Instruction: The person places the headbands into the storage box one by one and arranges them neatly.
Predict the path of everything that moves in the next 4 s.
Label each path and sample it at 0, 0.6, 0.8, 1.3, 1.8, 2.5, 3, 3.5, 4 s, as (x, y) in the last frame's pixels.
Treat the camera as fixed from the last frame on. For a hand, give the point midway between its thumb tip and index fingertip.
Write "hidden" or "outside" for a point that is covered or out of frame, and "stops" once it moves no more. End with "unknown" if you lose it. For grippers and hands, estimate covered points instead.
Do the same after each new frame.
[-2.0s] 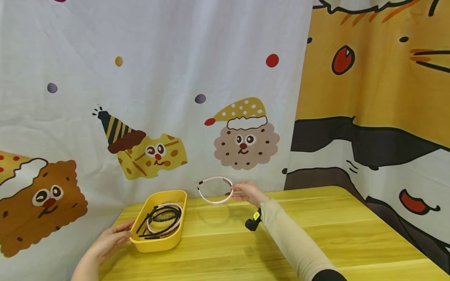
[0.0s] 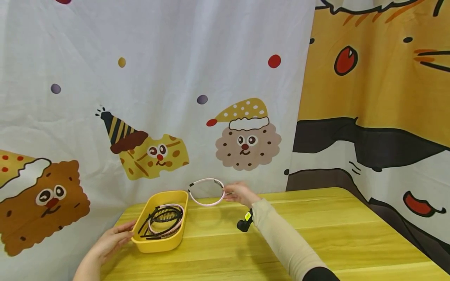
pink headband: (207, 192) (204, 194) (201, 195) (193, 198) (188, 197) (179, 201) (176, 200) (171, 202) (167, 205)
right hand: (224, 190) (220, 192) (218, 193) (211, 194) (206, 195) (197, 197) (193, 196) (188, 200) (184, 204)

